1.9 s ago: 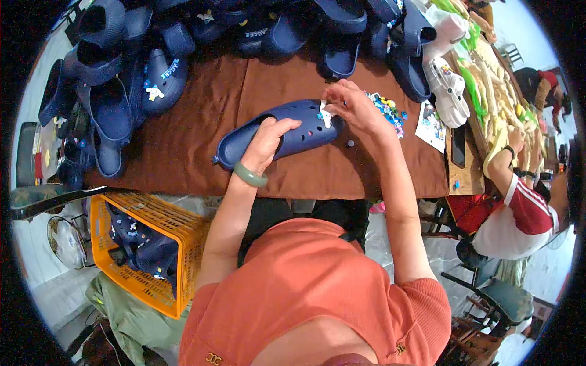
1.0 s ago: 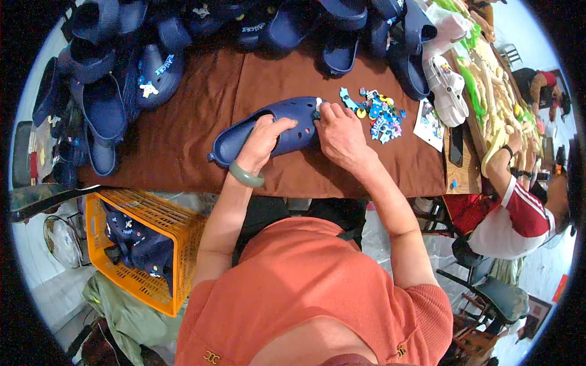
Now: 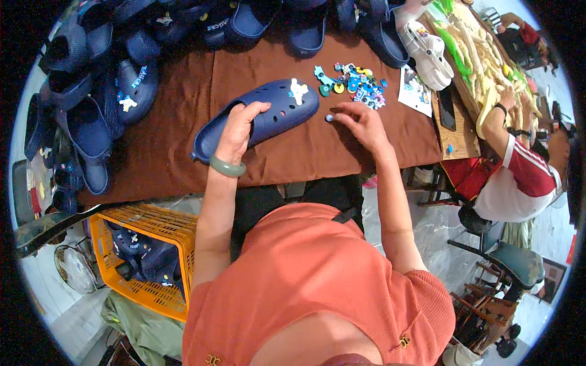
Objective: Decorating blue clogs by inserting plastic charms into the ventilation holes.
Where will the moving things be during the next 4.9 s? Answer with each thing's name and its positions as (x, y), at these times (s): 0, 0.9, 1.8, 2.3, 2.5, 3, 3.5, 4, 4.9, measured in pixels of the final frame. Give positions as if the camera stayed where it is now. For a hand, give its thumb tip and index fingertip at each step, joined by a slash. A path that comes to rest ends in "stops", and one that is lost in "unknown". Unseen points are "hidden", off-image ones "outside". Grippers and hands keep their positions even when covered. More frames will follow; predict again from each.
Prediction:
navy clog with white character charm: (258, 116) (250, 117) (252, 118) (251, 118) (251, 119) (253, 119) (253, 122) (256, 115) (304, 108)
small pale blue round charm: (330, 118) (294, 107) (295, 105) (294, 104) (295, 107) (296, 111) (297, 117) hidden hidden
left hand: (265, 104)/(273, 105) (269, 106)/(277, 107) (269, 108)/(276, 110) (269, 109)/(277, 110) (269, 107)/(278, 113) (273, 114)/(281, 113) (279, 121)/(285, 111) (250, 112)/(258, 108) (322, 117)/(338, 105)
right hand: (337, 115)/(339, 109) (299, 114)/(298, 105) (300, 114)/(299, 107) (302, 123)/(295, 103) (306, 127)/(297, 106) (302, 114)/(301, 104) (298, 115)/(291, 84) (290, 108)/(292, 85) (359, 135)/(367, 132)

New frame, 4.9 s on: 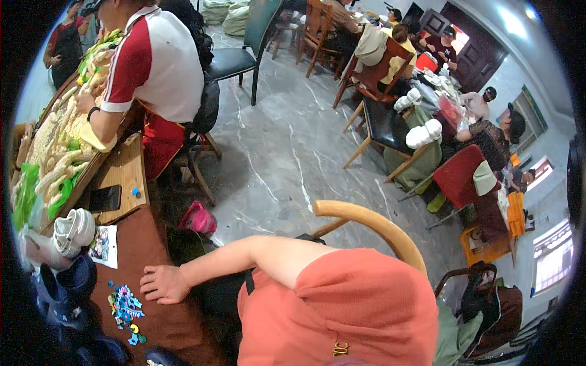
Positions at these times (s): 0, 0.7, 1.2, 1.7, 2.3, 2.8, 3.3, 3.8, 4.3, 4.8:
navy clog with white character charm: (165, 359) outside outside outside outside outside outside outside stops
white character charm: hidden outside outside (157, 364) (178, 338) (184, 337) (184, 336) (186, 337) (194, 338) (195, 334)
small pale blue round charm: hidden hidden outside outside (195, 344) (200, 343) (201, 341) (202, 342) (207, 345) (207, 340)
blue flower charm: hidden hidden hidden hidden (124, 310) (178, 354) (185, 353) (187, 354) (193, 359) (193, 356)
left hand: (163, 347)/(148, 327) outside outside outside (199, 359)/(188, 354) (209, 355)/(185, 357) (211, 352)/(185, 355) (213, 350)/(187, 355) (219, 355)/(189, 358) (220, 352)/(194, 352)
right hand: (160, 303)/(154, 297) (181, 317)/(164, 312) (176, 310)/(162, 307) (130, 313)/(122, 313) (130, 316)/(124, 314) (181, 352)/(177, 356) (188, 351)/(174, 354) (189, 351)/(178, 363) (193, 357)/(178, 362) (199, 360)/(178, 360)

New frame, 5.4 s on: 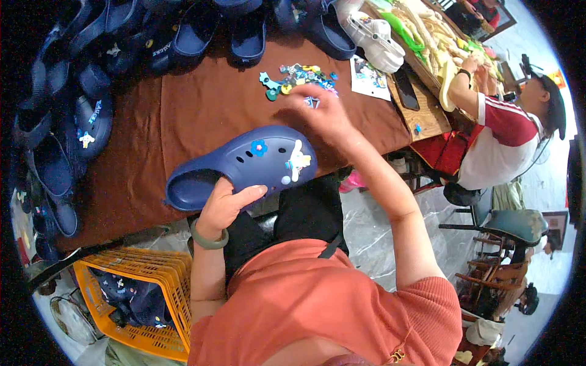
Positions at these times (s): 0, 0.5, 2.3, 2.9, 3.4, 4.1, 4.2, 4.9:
navy clog with white character charm: (243, 167) (242, 164) (231, 171) (231, 170) (230, 164) (216, 140) stops
white character charm: (299, 160) (298, 154) hidden hidden (298, 137) (257, 105) stops
small pale blue round charm: (286, 180) (285, 174) (289, 178) hidden hidden (254, 120) stops
blue flower charm: (259, 147) (258, 141) hidden hidden (259, 135) (222, 107) stops
small white oval charm: hidden hidden (246, 147) (243, 153) (240, 149) (208, 113) stops
left hand: (262, 188)/(261, 157) (262, 180)/(264, 156) (268, 186)/(271, 166) (270, 187)/(271, 164) (267, 178)/(267, 172) (225, 120)/(232, 122) (223, 118)/(233, 124) (222, 115)/(231, 126)
right hand: (288, 101)/(290, 93) (321, 106)/(326, 91) (258, 154)/(252, 143) (269, 168)/(248, 154) (263, 169)/(247, 150) (286, 73)/(288, 68) (280, 82)/(283, 78) (276, 99)/(272, 88)

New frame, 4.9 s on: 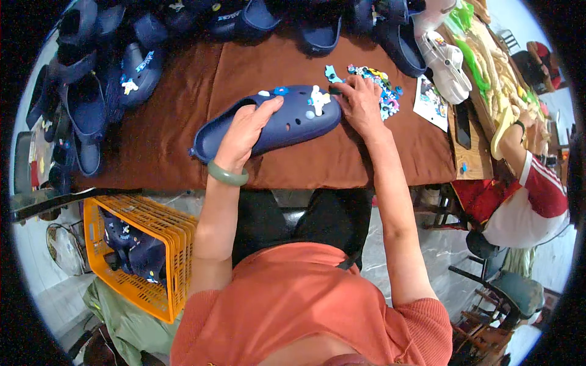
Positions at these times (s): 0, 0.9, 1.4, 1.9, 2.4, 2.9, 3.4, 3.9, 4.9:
navy clog with white character charm: (267, 120) (259, 124) (252, 124) (259, 122) (263, 121) (261, 120) (261, 121) (267, 132) outside
dark green round charm: (333, 90) (307, 126) (288, 121) (287, 120) (285, 120) (290, 125) (288, 118) (303, 117) hidden
left hand: (278, 100)/(285, 113) (282, 97)/(292, 107) (295, 121)/(300, 114) (296, 127)/(299, 115) (290, 123)/(286, 120) (296, 129)/(275, 127) (220, 128)/(212, 119) (224, 152)/(222, 152) outside
right hand: (335, 97)/(334, 85) (314, 122)/(312, 118) (294, 123)/(295, 114) (304, 120)/(303, 114) (297, 139)/(297, 121) (297, 142)/(300, 118) (297, 136)/(302, 114) (323, 117)/(330, 104) (306, 132)/(314, 118)

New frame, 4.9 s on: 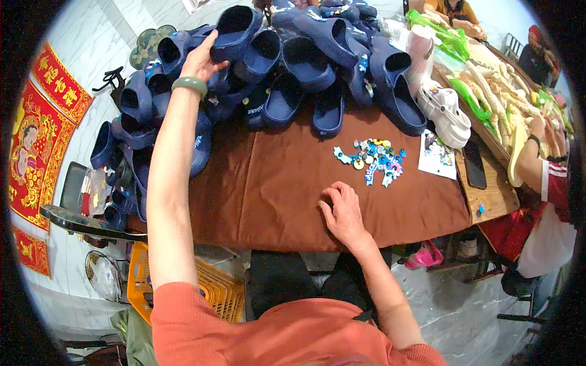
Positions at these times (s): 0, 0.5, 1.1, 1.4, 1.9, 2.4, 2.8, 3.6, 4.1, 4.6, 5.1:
navy clog with white character charm: (234, 32) (255, 23) (255, 23) (255, 23) (255, 23) hidden hidden hidden hidden hidden hidden
navy clog with Alice charms: (388, 68) (388, 68) (381, 61) (373, 91) (282, 205) (289, 207) (288, 206) (284, 211) (285, 210) (282, 214) (281, 214)
Alice banner charm: hidden hidden hidden (411, 56) (326, 190) (321, 195) (330, 193) hidden hidden hidden hidden
Alice banner charm: hidden hidden hidden (388, 58) (285, 183) (284, 190) (283, 187) (280, 198) (281, 196) (278, 199) (279, 195)
blue flower charm: hidden hidden hidden (413, 67) (316, 202) (319, 205) (325, 208) (326, 221) stops
pink and white lollipop charm: hidden hidden hidden (410, 78) (295, 209) (301, 210) (307, 217) (308, 233) stops
left hand: (218, 31)/(225, 36) (266, 26)/(239, 13) (388, 73)/(367, 64) (344, 116)/(350, 103) (224, 210)/(236, 199) (292, 185)/(307, 189) (299, 203)/(308, 206) (299, 222)/(307, 226) (298, 221)/(310, 217) stops
right hand: (322, 204)/(327, 192) (321, 205)/(326, 194) (312, 210)/(318, 201) (317, 209)/(320, 200) (358, 178)/(353, 169) (329, 215)/(324, 179) (333, 211)/(329, 184) (337, 199)/(337, 201) (348, 179)/(347, 180) (304, 213)/(286, 190) (293, 198)/(299, 190)

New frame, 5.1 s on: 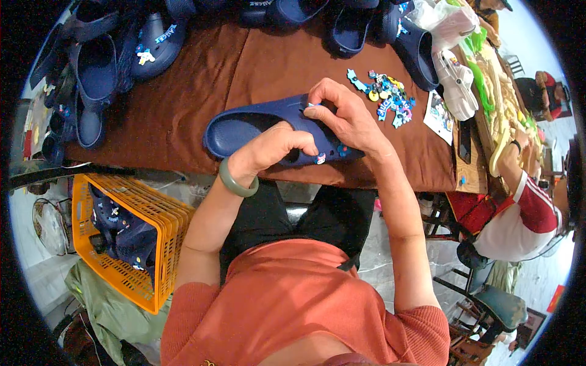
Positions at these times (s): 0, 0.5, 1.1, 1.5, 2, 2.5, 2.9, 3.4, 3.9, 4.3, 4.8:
navy clog with Alice charms: (286, 132) (288, 125) (293, 124) (293, 122) (291, 123) (289, 123) (288, 124) (288, 122) stops
Alice banner charm: hidden hidden (358, 100) (375, 107) stops
Alice banner charm: (313, 106) (356, 95) (363, 104) (381, 114) stops
blue flower charm: (344, 150) (344, 137) (340, 134) (338, 135) (337, 132) hidden hidden hidden hidden hidden hidden
pink and white lollipop charm: (320, 158) (321, 143) (316, 140) (314, 140) (314, 136) (317, 136) (318, 137) (316, 133) (317, 134) (314, 141) hidden
left hand: (311, 149)/(322, 142) (310, 129)/(315, 134) (305, 121)/(306, 127) (297, 123)/(301, 125) (294, 119)/(303, 122) (300, 113)/(312, 118) (300, 118)/(312, 120) (293, 124)/(303, 125) (293, 121)/(302, 124) (293, 122)/(302, 125) (295, 110)/(306, 115)
right hand: (306, 113)/(313, 105) (361, 71)/(347, 80) (363, 94)/(366, 91) (332, 147)/(332, 116) (335, 113)/(337, 107) (354, 118)/(356, 114) (304, 154)/(334, 124) (303, 141)/(323, 128) (306, 147)/(322, 127) (304, 147)/(317, 135) (298, 171)/(306, 166)

